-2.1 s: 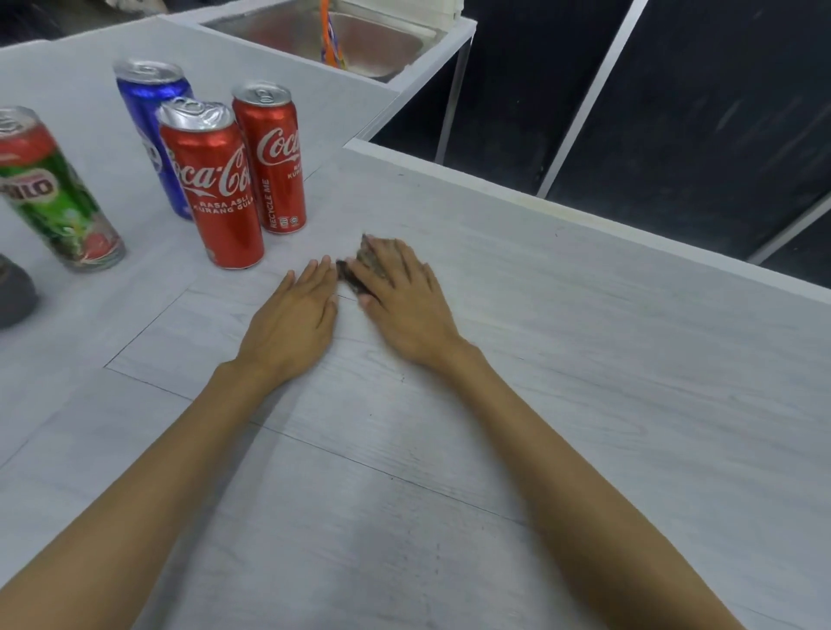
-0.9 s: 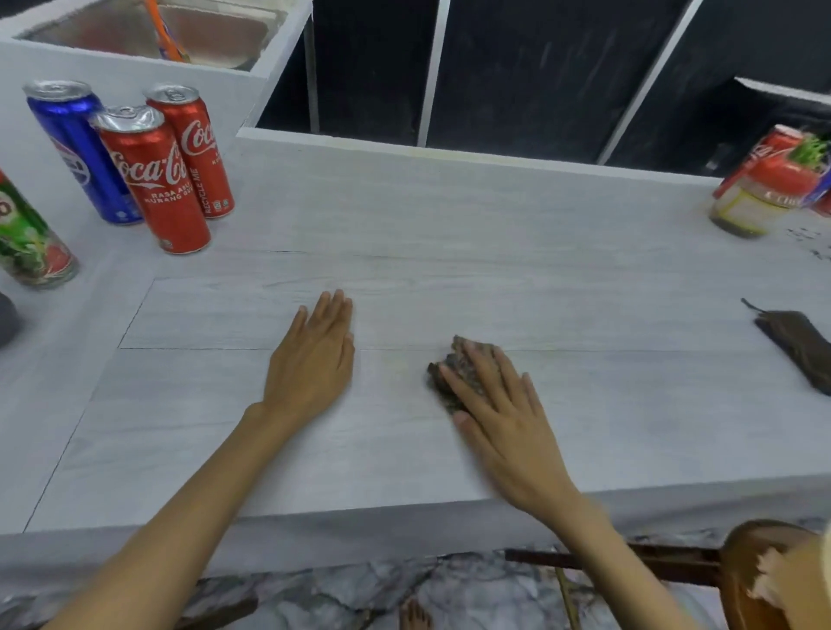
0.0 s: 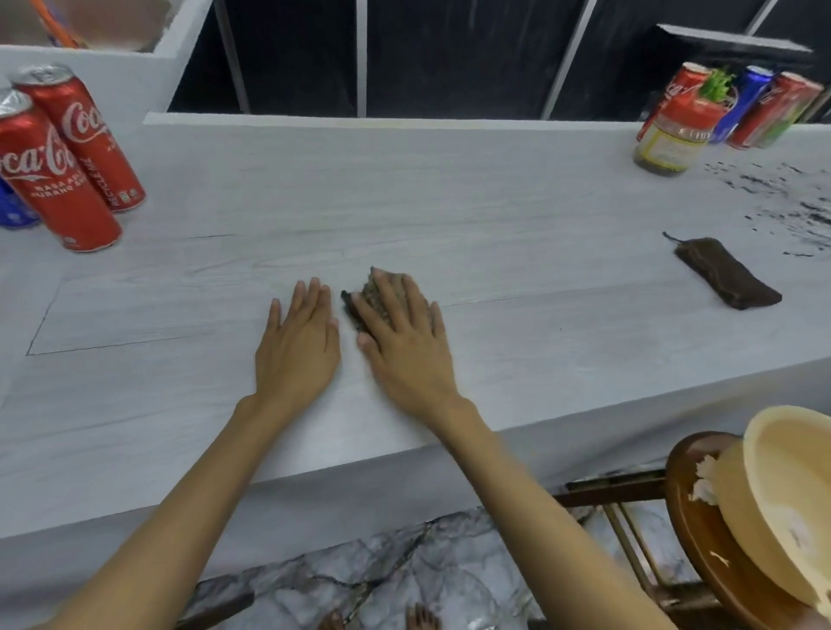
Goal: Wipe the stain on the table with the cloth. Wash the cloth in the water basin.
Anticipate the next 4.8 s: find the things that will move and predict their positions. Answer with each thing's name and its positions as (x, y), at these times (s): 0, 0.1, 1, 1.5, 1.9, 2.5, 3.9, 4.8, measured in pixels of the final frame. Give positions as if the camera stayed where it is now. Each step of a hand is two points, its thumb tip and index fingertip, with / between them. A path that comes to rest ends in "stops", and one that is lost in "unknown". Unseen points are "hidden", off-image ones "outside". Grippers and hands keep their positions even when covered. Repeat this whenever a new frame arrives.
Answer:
brown patterned cloth: (374, 299) (430, 334) (416, 264) (357, 257) (356, 270) (332, 186) (171, 276) outside
left hand: (326, 314)/(316, 277) (330, 318)/(320, 279) (262, 338)/(255, 297) (183, 314)/(185, 273) (181, 288)/(186, 252) (173, 230)/(172, 202) (140, 297)/(126, 266) outside
right hand: (375, 341)/(368, 299) (423, 372)/(413, 326) (383, 295)/(377, 259) (340, 276)/(344, 240) (350, 293)/(344, 255) (329, 204)/(327, 176) (193, 294)/(154, 269) outside

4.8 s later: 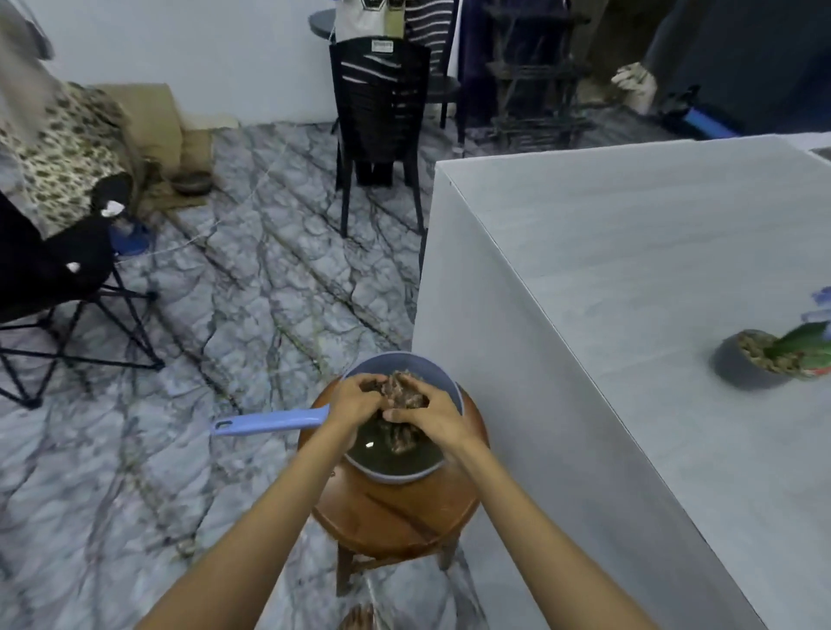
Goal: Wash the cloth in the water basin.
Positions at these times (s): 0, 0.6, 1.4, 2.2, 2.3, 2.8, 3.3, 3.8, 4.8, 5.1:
brown patterned cloth: (400, 403) (401, 417) (403, 420) (402, 429) (397, 438) (395, 438) (402, 435) (397, 439) (397, 429) (392, 430)
left hand: (388, 402)/(387, 385) (387, 417)/(381, 402) (381, 393)/(378, 412) (377, 392)/(374, 417) (383, 409)/(376, 418) (381, 376)/(377, 401) (397, 406)/(391, 406) (394, 403)/(392, 409) (387, 391)/(379, 402) (355, 397)/(362, 413)
right hand: (382, 419)/(397, 384) (408, 397)/(412, 408) (399, 412)/(411, 414) (394, 410)/(414, 405) (392, 416)/(414, 394) (387, 405)/(384, 392) (391, 390)/(400, 397) (385, 386)/(393, 395) (415, 379)/(411, 398) (397, 387)/(402, 396)

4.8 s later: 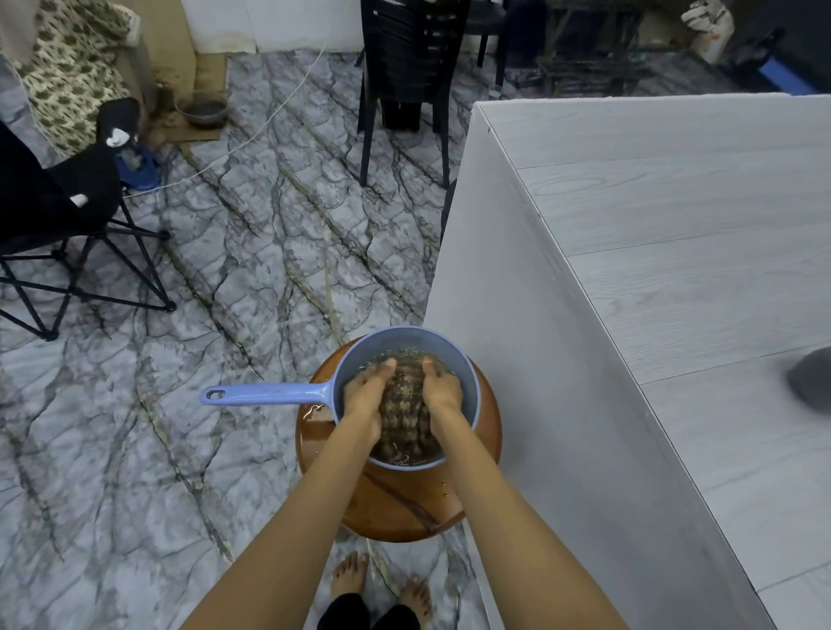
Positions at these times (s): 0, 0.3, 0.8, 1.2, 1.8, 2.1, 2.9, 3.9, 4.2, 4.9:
left hand: (396, 366)/(387, 375) (361, 369)/(368, 385) (369, 367)/(367, 386) (381, 365)/(385, 386) (381, 369)/(381, 384) (378, 368)/(383, 383) (380, 358)/(378, 376) (382, 360)/(390, 381) (380, 366)/(377, 376) (373, 356)/(383, 380)
right hand: (427, 356)/(421, 374) (407, 362)/(411, 371) (411, 358)/(410, 372) (418, 361)/(415, 375) (390, 371)/(407, 371) (415, 369)/(423, 369) (426, 360)/(418, 372) (422, 360)/(414, 374) (394, 371)/(396, 368) (412, 363)/(410, 371)

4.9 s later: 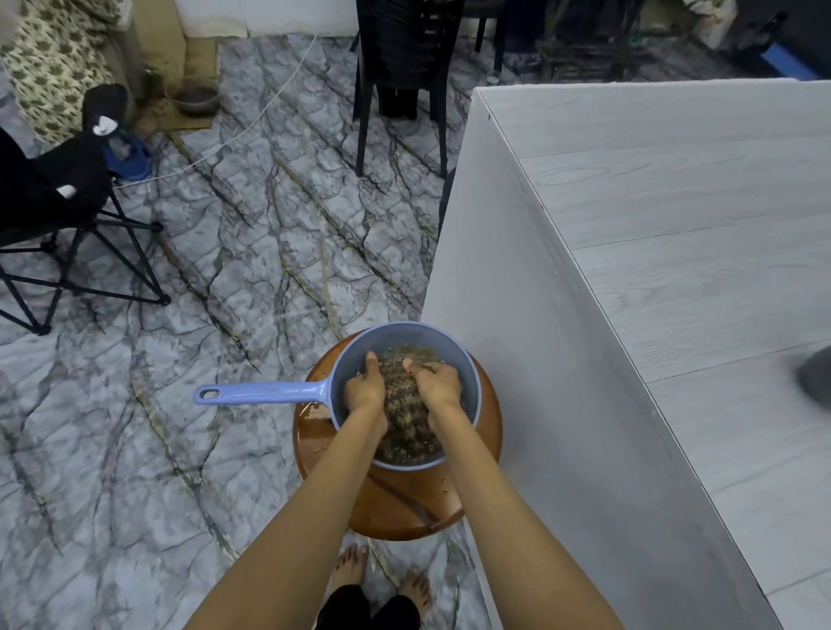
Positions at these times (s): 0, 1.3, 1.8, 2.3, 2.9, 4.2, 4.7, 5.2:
brown patterned cloth: (404, 405) (407, 410) (402, 398) (403, 402) (406, 396) (398, 368) (410, 367) (404, 377)
left hand: (372, 353)/(382, 377) (390, 372)/(385, 372) (373, 366)/(379, 382) (381, 357)/(379, 364) (421, 361)/(392, 356) (415, 363)/(409, 347) (432, 274)/(419, 341) (438, 292)/(409, 338)
right hand: (411, 359)/(410, 367) (409, 360)/(413, 364) (419, 348)/(408, 373) (410, 357)/(414, 365) (416, 364)/(416, 363) (377, 424)/(373, 375) (430, 396)/(374, 387) (382, 407)/(369, 404)

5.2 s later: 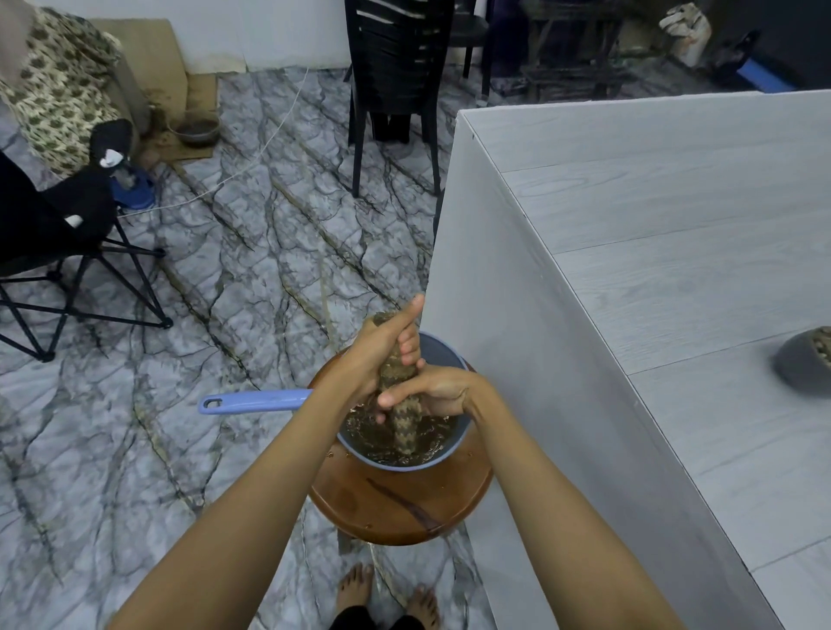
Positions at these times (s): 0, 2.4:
brown patterned cloth: (399, 381) (390, 357)
left hand: (428, 297)/(401, 342) (409, 318)/(403, 346)
right hand: (378, 411)/(366, 408) (391, 403)/(393, 400)

